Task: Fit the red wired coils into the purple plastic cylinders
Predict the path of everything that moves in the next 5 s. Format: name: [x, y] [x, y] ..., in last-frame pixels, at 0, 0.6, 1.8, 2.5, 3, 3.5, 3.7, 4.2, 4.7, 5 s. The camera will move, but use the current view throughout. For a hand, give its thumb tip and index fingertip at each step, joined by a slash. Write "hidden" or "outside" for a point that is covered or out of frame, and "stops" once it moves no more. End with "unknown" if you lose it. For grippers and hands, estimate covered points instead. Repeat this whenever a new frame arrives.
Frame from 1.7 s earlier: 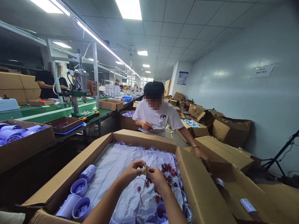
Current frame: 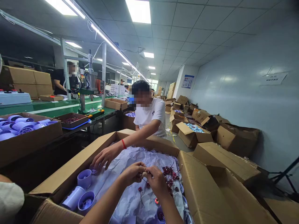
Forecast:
purple plastic cylinder: [85, 179] [85, 179] [85, 179] [85, 179] [85, 179] [85, 179] [85, 179] [85, 179] [82, 180] [82, 185]
left hand: [148, 171]/[145, 169] [151, 171]/[147, 174] [148, 172]/[146, 173] [146, 172]/[147, 172] [143, 172]/[146, 174] [146, 172]/[142, 168] [145, 174]/[143, 169] [142, 173]/[141, 171] [101, 169]/[101, 166] [90, 181]/[91, 175]
right hand: [145, 173]/[143, 174] [150, 165]/[151, 168] [145, 173]/[147, 176] [144, 172]/[148, 176] [144, 172]/[147, 177] [146, 175]/[144, 172] [144, 176]/[142, 174] [152, 167]/[151, 171] [144, 193]/[141, 196] [144, 185]/[141, 186]

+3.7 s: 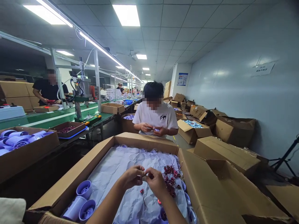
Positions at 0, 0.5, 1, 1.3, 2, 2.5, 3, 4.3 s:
purple plastic cylinder: [84, 189] [84, 189] [81, 189] [82, 194] [135, 161] [138, 163] [145, 171] [142, 167]
red wired coil: [142, 191] [142, 191] [142, 191] [142, 191] [143, 191] [153, 168] [159, 163] [152, 167]
left hand: [145, 176]/[143, 171] [143, 175]/[142, 173] [101, 176]/[101, 173] [90, 189]/[91, 182] [139, 166]/[137, 159] [140, 169]/[140, 157] [143, 178]/[148, 171] [143, 170]/[149, 157]
right hand: [145, 178]/[143, 176] [152, 168]/[152, 172] [147, 195]/[144, 198] [146, 187]/[143, 188] [145, 192]/[140, 189] [150, 166]/[151, 167] [155, 160]/[155, 159] [152, 162]/[152, 162]

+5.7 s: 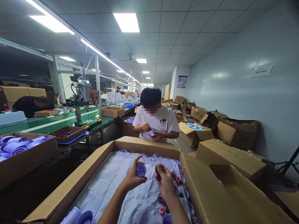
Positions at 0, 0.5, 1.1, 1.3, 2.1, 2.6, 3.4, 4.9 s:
purple plastic cylinder: [141, 170] [139, 167] [143, 168] [142, 167] [143, 168] [144, 169] [147, 171] [153, 179]
red wired coil: [157, 169] [154, 173] [151, 176] [148, 177] [149, 175] [148, 175] [149, 172] [154, 179]
left hand: [143, 180]/[142, 157] [142, 173]/[139, 158] [147, 173]/[147, 162] [147, 173]/[145, 161] [146, 173]/[145, 161] [147, 173]/[147, 163] [149, 175]/[150, 166] [150, 184]/[156, 180]
right hand: [158, 166]/[156, 167] [155, 171]/[152, 171] [149, 173]/[148, 174] [145, 178]/[145, 179] [147, 176]/[146, 177] [145, 176]/[146, 179] [149, 173]/[148, 169] [153, 180]/[151, 178]

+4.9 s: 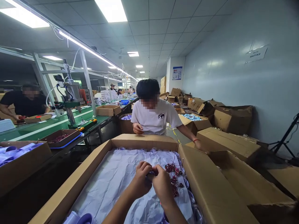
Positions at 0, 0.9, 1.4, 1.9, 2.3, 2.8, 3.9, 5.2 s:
purple plastic cylinder: [151, 175] [190, 170] [256, 184] hidden hidden hidden hidden hidden
red wired coil: [152, 174] [190, 170] hidden hidden hidden hidden hidden hidden
purple plastic cylinder: [72, 219] [87, 213] [95, 211] [125, 187] [137, 200] [135, 212] [127, 203] [131, 187]
red wired coil: hidden hidden hidden hidden [152, 177] [151, 186] [153, 194] [148, 201]
left hand: [149, 179]/[154, 175] [126, 186]/[128, 177] [93, 211]/[98, 202] [127, 187]/[132, 182] [150, 197]/[150, 195] [147, 196]/[147, 206] [138, 188]/[136, 193] [134, 197]/[136, 174]
right hand: [151, 175]/[149, 173] [188, 166]/[188, 164] [172, 173]/[176, 175] unknown

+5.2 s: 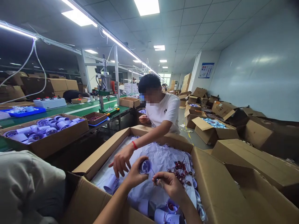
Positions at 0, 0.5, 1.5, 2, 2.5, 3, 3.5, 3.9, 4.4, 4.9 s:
purple plastic cylinder: [145, 167] [145, 170] [149, 173] [151, 174] [152, 176] [153, 181] [154, 178] [153, 179] [156, 183] [263, 184]
red wired coil: [157, 181] [155, 182] [152, 173] [153, 173] [154, 173] [153, 176] hidden hidden hidden hidden
purple plastic cylinder: hidden hidden [142, 205] [142, 205] [142, 205] [142, 205] [142, 205] [142, 205] [142, 205] [143, 198]
left hand: [145, 175]/[149, 159] [143, 180]/[150, 165] [147, 185]/[156, 170] [148, 183]/[156, 169] [148, 183]/[158, 171] [147, 186]/[158, 178] [149, 179]/[155, 173] [148, 180]/[157, 175] [149, 186]/[160, 176] [145, 209]/[150, 209]
right hand: [156, 181]/[153, 180] [154, 183]/[151, 183] [154, 176]/[151, 175] [154, 176]/[150, 175] [156, 175]/[154, 175] [159, 174]/[152, 169] [152, 175]/[150, 168] [157, 174]/[151, 170] [152, 180]/[151, 167] [256, 174]/[253, 178]

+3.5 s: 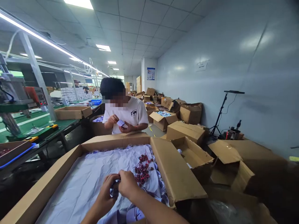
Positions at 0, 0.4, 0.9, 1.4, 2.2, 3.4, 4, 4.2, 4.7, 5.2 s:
purple plastic cylinder: [114, 187] [114, 189] [116, 190] [183, 146] [182, 170] stops
purple plastic cylinder: outside outside outside [109, 216] [109, 204] [109, 197] [105, 197] [105, 200] [105, 196] [111, 190]
red wired coil: hidden hidden hidden hidden [139, 196] [121, 188] [125, 184] [125, 190] [132, 181] [124, 201]
left hand: [115, 192]/[121, 181] [115, 194]/[123, 183] [116, 199]/[125, 181] outside/[123, 221] [118, 190]/[116, 196] [115, 177]/[117, 188] [109, 175]/[115, 186] [109, 176]/[115, 188] [113, 188]/[116, 181] [121, 192]/[117, 178]
right hand: [118, 185]/[116, 180] [124, 181]/[117, 181] [118, 190]/[115, 178] [184, 141]/[183, 144] [142, 203]/[136, 206] [120, 195]/[117, 192] [122, 188]/[123, 184] [126, 185]/[125, 183] [132, 181]/[130, 178] [124, 203]/[123, 198]

